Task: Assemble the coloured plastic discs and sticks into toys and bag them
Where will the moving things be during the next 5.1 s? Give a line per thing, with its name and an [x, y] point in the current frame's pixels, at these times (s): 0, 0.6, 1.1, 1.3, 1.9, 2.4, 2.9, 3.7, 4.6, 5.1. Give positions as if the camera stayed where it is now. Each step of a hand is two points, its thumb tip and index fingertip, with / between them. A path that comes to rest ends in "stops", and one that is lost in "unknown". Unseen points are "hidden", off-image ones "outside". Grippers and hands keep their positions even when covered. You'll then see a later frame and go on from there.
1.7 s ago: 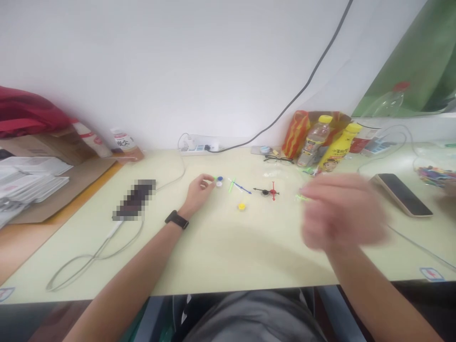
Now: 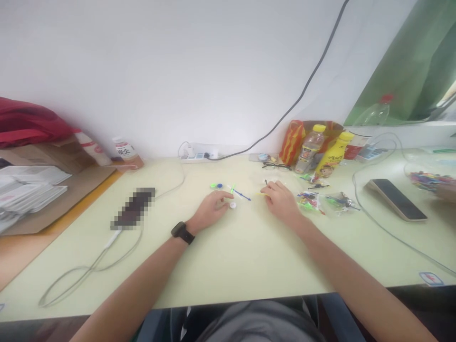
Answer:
yellow disc-and-stick toy: [256, 206] [268, 196] stops
white plastic stick: hidden hidden hidden hidden [243, 202] [244, 202] [231, 208] [232, 212] [239, 211] [241, 209]
left hand: [230, 205]/[235, 201] [234, 206]/[236, 203] [232, 203]/[233, 201] [232, 203]/[233, 199] [236, 204]/[234, 200] [240, 211]/[240, 203] [244, 212]/[245, 207] [240, 212]/[243, 209] [240, 206]/[241, 200] [238, 203]/[238, 200]
right hand: [267, 197]/[260, 197] [245, 217]/[239, 210] [247, 216]/[241, 207] [247, 216]/[241, 208] [251, 209]/[250, 213] [250, 201]/[247, 202] [243, 209]/[241, 207] [247, 207]/[248, 205] [253, 197]/[249, 195] [260, 192]/[261, 220]

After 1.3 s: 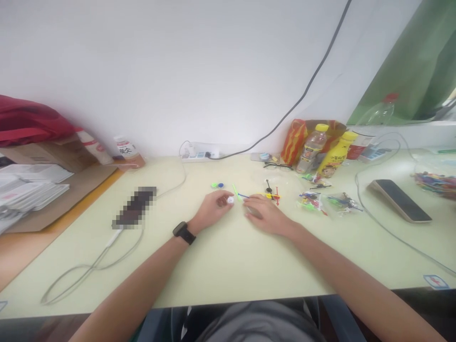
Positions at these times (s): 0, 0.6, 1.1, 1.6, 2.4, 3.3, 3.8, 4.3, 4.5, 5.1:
white plastic disc: [230, 199] [231, 200] [236, 202] [239, 207] [240, 208] [241, 203] [241, 202] [243, 202] [243, 202] [246, 207]
white plastic stick: hidden [244, 202] [245, 201] [232, 208] [233, 211] [240, 211] [242, 209] [244, 208] [244, 212] [248, 217]
left hand: [233, 202]/[234, 198] [237, 204]/[235, 199] [241, 211]/[241, 203] [245, 212]/[246, 206] [241, 211]/[244, 209] [241, 206]/[242, 200] [239, 203]/[239, 200] [241, 205]/[240, 202] [242, 208]/[241, 204] [246, 214]/[245, 202]
right hand: [248, 216]/[242, 207] [252, 209]/[251, 213] [251, 201]/[248, 202] [244, 209]/[242, 207] [248, 207]/[249, 205] [254, 197]/[250, 194] [261, 192]/[262, 220] [248, 204]/[253, 202] [247, 207]/[252, 201] [246, 208]/[247, 201]

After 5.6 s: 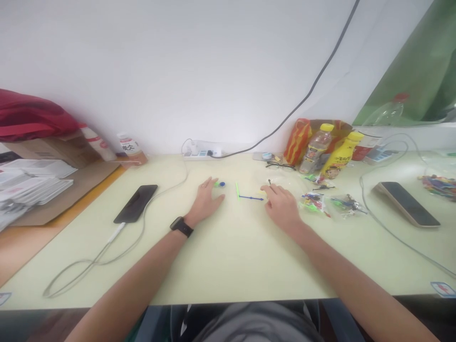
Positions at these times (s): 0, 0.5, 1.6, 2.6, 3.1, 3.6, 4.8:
white plastic stick: [263, 209] [275, 201] [275, 201] [275, 201] [275, 201] hidden hidden
green plastic disc: [217, 183] hidden [239, 208] [236, 207] [231, 197] [239, 208] [240, 204]
green plastic stick: [237, 190] [237, 190] [237, 190] [245, 204] [240, 209] [231, 218] [245, 204]
left hand: [223, 195]/[220, 180] [228, 198]/[229, 191] [241, 213]/[241, 208] [240, 211]/[241, 208] [238, 202]/[236, 199] [243, 220]/[247, 207] [244, 209]/[244, 205]
right hand: [272, 203]/[261, 194] [245, 217]/[243, 203] [260, 205]/[260, 211] [256, 208]/[252, 206] [250, 216]/[249, 221] [249, 206]/[248, 206] [251, 205]/[251, 205]

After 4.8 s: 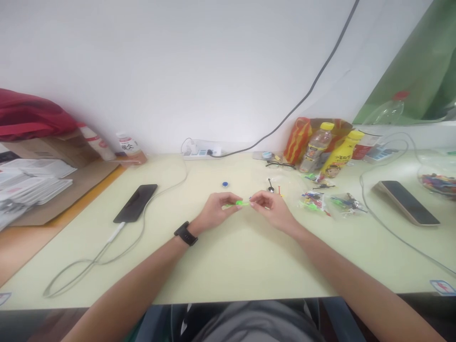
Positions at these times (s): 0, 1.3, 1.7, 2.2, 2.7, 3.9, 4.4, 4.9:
right hand: [251, 204]/[251, 204] [257, 197]/[266, 219] [249, 208]/[253, 202] [250, 203]/[250, 193] [259, 193]/[269, 217] [256, 194]/[260, 214] [249, 206]/[251, 200] [250, 202]/[248, 194]

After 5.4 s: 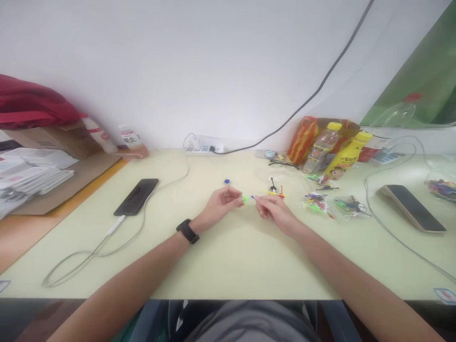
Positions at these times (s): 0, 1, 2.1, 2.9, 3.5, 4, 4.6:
green plastic disc: [244, 199] [248, 212] [263, 191] stops
green plastic stick: hidden [247, 216] [258, 191] stops
blue plastic disc: [227, 181] hidden [233, 198] [244, 203] stops
blue plastic stick: [254, 198] [254, 198] [254, 198] [243, 197] [246, 201] [249, 204] [238, 207]
left hand: [245, 201]/[241, 198] [232, 197]/[234, 182] [237, 201]/[238, 198] [247, 212]/[248, 202] [247, 208]/[247, 202] [247, 209]/[246, 205] [246, 208]/[244, 206]
right hand: [255, 197]/[264, 215] [247, 206]/[249, 209] [266, 204]/[266, 207] [252, 201]/[250, 201] [251, 206]/[249, 208] [250, 204]/[250, 204] [251, 203]/[251, 202]

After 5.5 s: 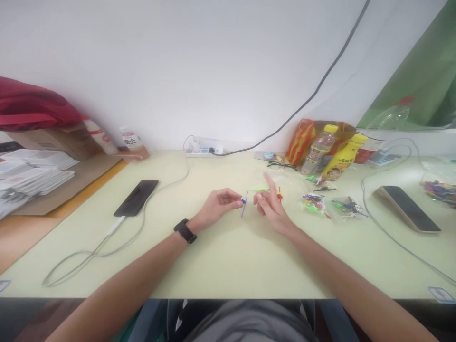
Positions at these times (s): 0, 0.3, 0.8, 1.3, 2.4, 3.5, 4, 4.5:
green plastic disc: [261, 191] [261, 191] [261, 191] [261, 191] [238, 221] stops
green plastic stick: [254, 191] [254, 191] hidden hidden [229, 224] [225, 224] stops
blue plastic disc: [243, 201] [243, 200] [244, 201] [230, 186] [221, 179] [239, 206] stops
blue plastic stick: [244, 204] [245, 204] [246, 204] [233, 183] [221, 177] [233, 201] stops
black disc-and-stick toy: [272, 187] [272, 187] [272, 187] [272, 186] [241, 212] [237, 213] stops
red disc-and-stick toy: [280, 196] [280, 196] [280, 195] [279, 194] [253, 213] [245, 215] stops
left hand: [243, 205]/[241, 201] [243, 206]/[241, 201] [243, 205]/[242, 201] [229, 184]/[231, 188] [219, 179]/[221, 181] [239, 198]/[242, 190] unknown
right hand: [258, 197]/[253, 204] [254, 202]/[258, 208] [255, 199]/[256, 198] [270, 189]/[269, 179] [254, 202]/[251, 203] [263, 196]/[259, 190] [266, 195]/[262, 189] [262, 195]/[259, 187]

